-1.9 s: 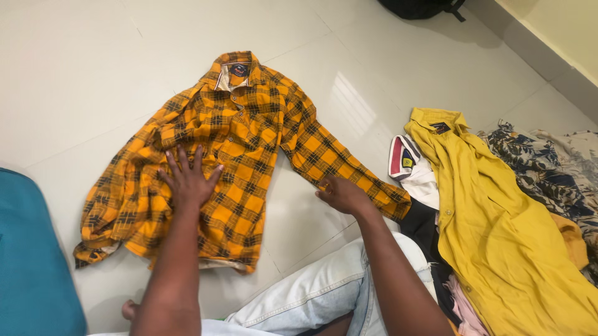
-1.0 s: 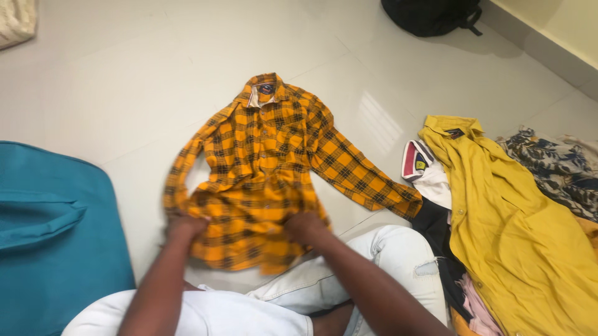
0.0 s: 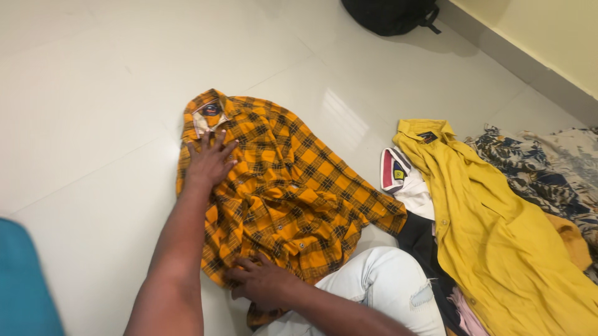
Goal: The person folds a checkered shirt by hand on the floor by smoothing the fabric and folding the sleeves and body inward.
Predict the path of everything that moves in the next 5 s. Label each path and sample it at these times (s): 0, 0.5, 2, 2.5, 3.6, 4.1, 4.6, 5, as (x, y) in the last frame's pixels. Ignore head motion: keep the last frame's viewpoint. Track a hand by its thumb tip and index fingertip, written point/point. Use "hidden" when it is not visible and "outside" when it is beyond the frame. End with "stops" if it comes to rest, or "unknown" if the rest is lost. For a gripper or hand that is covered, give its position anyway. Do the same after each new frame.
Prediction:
orange checkered shirt: (271, 196) (234, 181) (257, 212) (256, 214) (248, 213) (246, 212) (243, 208) (242, 197)
left hand: (236, 161)/(235, 140) (174, 177)/(151, 158) (114, 266)/(105, 269) (135, 262)/(129, 262) (118, 262)/(66, 263) (124, 268)/(118, 239) (114, 271)/(102, 248) (128, 260)/(125, 236)
right hand: (256, 299)/(233, 300) (284, 252)/(272, 244) (374, 179)/(383, 180) (373, 196)/(377, 185) (297, 257)/(288, 246) (303, 206)/(304, 193) (303, 241)/(307, 222) (327, 215)/(313, 197)

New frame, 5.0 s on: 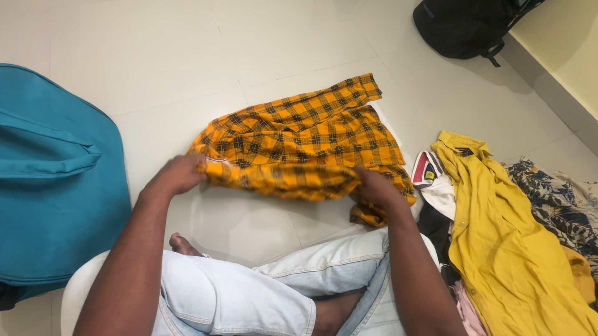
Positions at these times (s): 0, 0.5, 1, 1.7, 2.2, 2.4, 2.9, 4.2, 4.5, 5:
orange checkered shirt: (299, 154) (317, 200) (263, 153) (237, 131) (242, 135) (244, 159) (252, 157) (258, 151) (264, 156) (276, 168)
left hand: (203, 178)/(204, 160) (241, 254)/(255, 239) (167, 168)/(170, 169) (169, 178)/(139, 158) (153, 167)/(137, 162) (156, 162)/(127, 145) (265, 220)/(252, 208) (277, 284)/(284, 276) (198, 201)/(183, 199) (183, 203)/(171, 195)
right hand: (360, 187)/(352, 171) (409, 224)/(397, 210) (325, 76)/(324, 64) (289, 182)/(280, 167) (301, 189)/(289, 179) (285, 237)/(279, 225) (355, 168)/(356, 164) (374, 139)/(373, 141) (386, 141)/(384, 143) (395, 202)/(394, 203)

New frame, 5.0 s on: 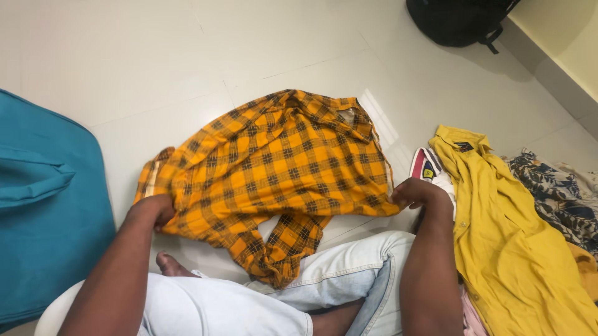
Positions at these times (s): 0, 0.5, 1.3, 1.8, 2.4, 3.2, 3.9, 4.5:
orange checkered shirt: (271, 168) (268, 162) (258, 174) (257, 162) (267, 165) (269, 166) (263, 159) (265, 159)
left hand: (176, 208)/(164, 201) (186, 162)/(174, 141) (170, 161)/(170, 154) (161, 132)/(148, 127) (168, 187)/(145, 187) (221, 164)/(204, 151) (316, 216)/(320, 204) (320, 211)/(324, 209)
right hand: (395, 197)/(394, 198) (344, 140)/(345, 132) (327, 232)/(319, 230) unknown

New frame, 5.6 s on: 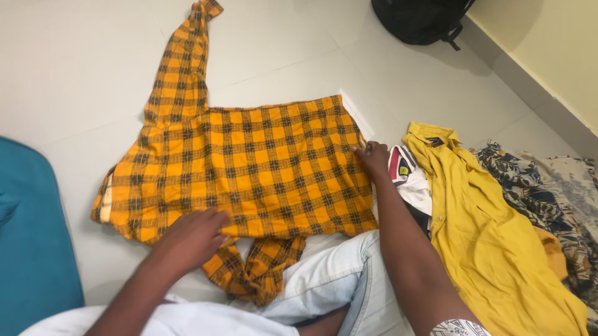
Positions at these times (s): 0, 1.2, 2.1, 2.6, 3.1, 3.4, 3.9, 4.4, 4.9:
left hand: (225, 237)/(225, 222) (224, 231)/(221, 215) (125, 234)/(109, 229) (187, 245)/(175, 260) (162, 216)/(169, 216) (170, 218)/(170, 221) (163, 219)/(166, 224) (209, 245)/(199, 249) (159, 255)/(146, 253)
right hand: (356, 148)/(370, 144) (352, 165)/(370, 161) (361, 159)/(365, 152) (315, 235)/(314, 220) (331, 201)/(331, 195) (331, 190)/(326, 188) (324, 207)/(324, 199) (323, 197)/(324, 196) (337, 201)/(333, 198)

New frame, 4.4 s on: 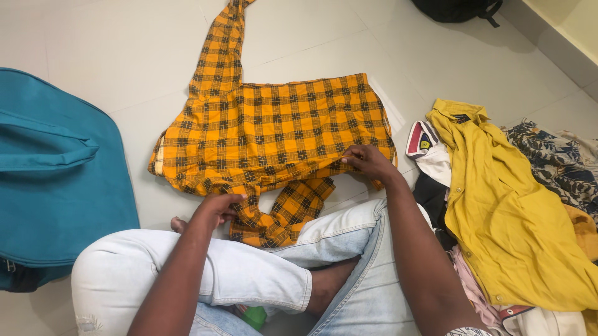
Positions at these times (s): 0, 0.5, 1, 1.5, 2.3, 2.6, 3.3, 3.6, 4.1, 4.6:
orange checkered shirt: (276, 135) (276, 137) (282, 153) (279, 150) (275, 148) (270, 149) (273, 149) (269, 147) (275, 131) (279, 129)
left hand: (243, 199)/(235, 204) (205, 200)/(195, 198) (216, 202)/(200, 201) (172, 133)/(156, 142) (153, 132)/(155, 131) (156, 131)/(153, 128) (171, 135)/(152, 133) (213, 130)/(203, 112) (234, 113)/(224, 96) (243, 136)/(239, 120)
right hand: (343, 160)/(344, 161) (357, 165)/(353, 162) (351, 186)/(350, 189) (353, 137)/(358, 131) (348, 138)/(353, 131) (350, 140)/(354, 128) (388, 134)/(401, 129) (366, 111)/(374, 97) (351, 96)/(359, 81) (348, 114)/(356, 111)

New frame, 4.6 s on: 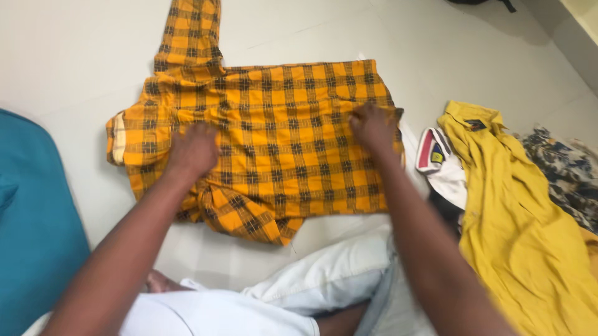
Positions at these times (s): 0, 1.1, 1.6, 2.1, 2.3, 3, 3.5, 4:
orange checkered shirt: (266, 145) (265, 153) (262, 156) (271, 158) (263, 151) (261, 153) (266, 158) (267, 152)
left hand: (221, 156)/(215, 135) (236, 241)/(242, 223) (164, 211)/(155, 208) (119, 207)/(121, 216) (130, 208)/(123, 218) (142, 215)/(118, 202) (184, 205)/(177, 183) (176, 237)/(143, 184)
right hand: (350, 126)/(359, 120) (272, 238)/(270, 224) outside outside outside (286, 231)/(280, 216) (340, 186)/(344, 171) (350, 180)/(359, 153)

